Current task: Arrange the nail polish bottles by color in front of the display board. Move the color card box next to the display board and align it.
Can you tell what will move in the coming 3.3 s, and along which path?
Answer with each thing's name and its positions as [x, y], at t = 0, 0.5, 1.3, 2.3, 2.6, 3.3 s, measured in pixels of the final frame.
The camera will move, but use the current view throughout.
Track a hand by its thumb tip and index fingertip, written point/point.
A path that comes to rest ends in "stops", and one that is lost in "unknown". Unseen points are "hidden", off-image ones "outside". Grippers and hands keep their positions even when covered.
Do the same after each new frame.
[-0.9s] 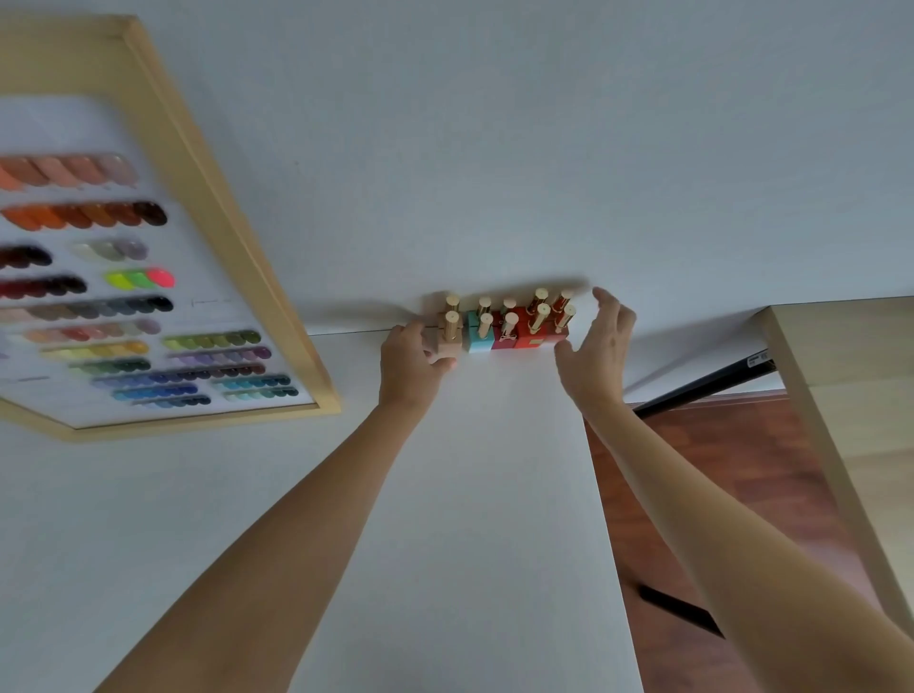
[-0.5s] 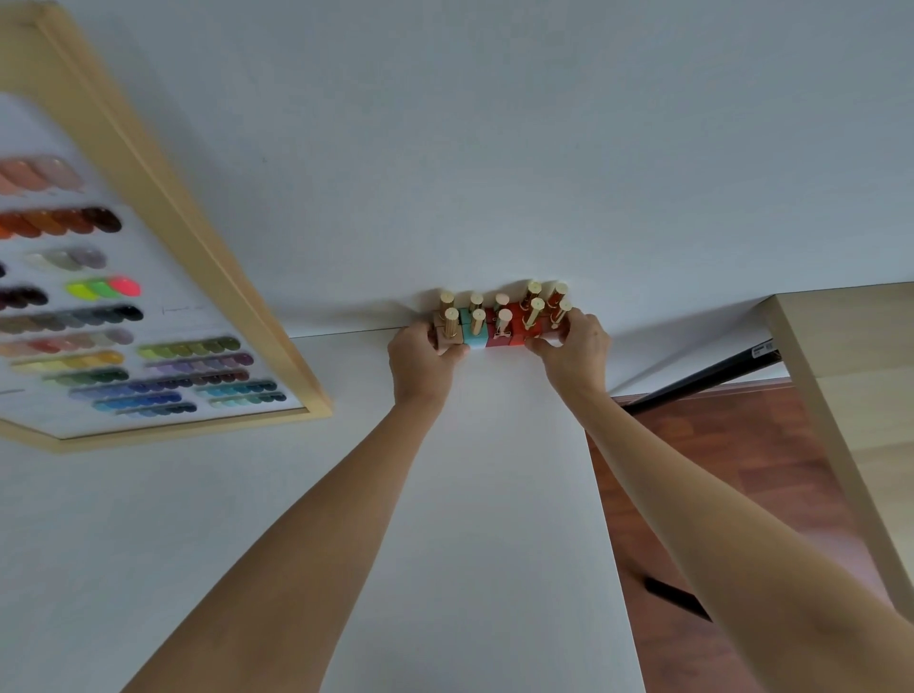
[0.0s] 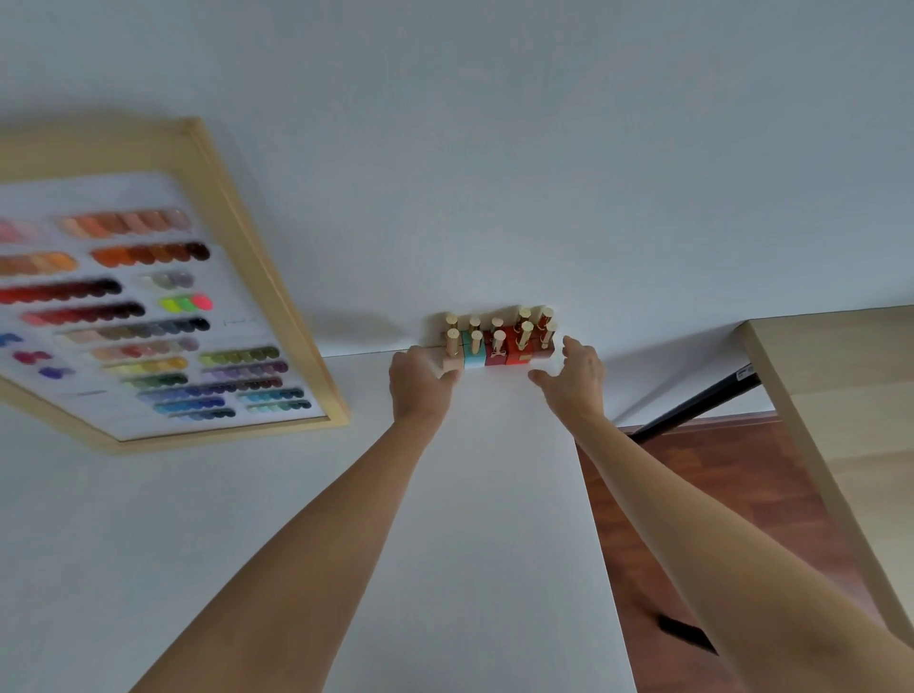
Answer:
open nail color sample book with dark red cover: hidden outside outside outside outside [12, 367]
left hand: [458, 370]/[430, 360] [378, 415]/[362, 383] outside outside outside outside
right hand: [533, 371]/[562, 343] [512, 393]/[520, 379] outside outside outside outside

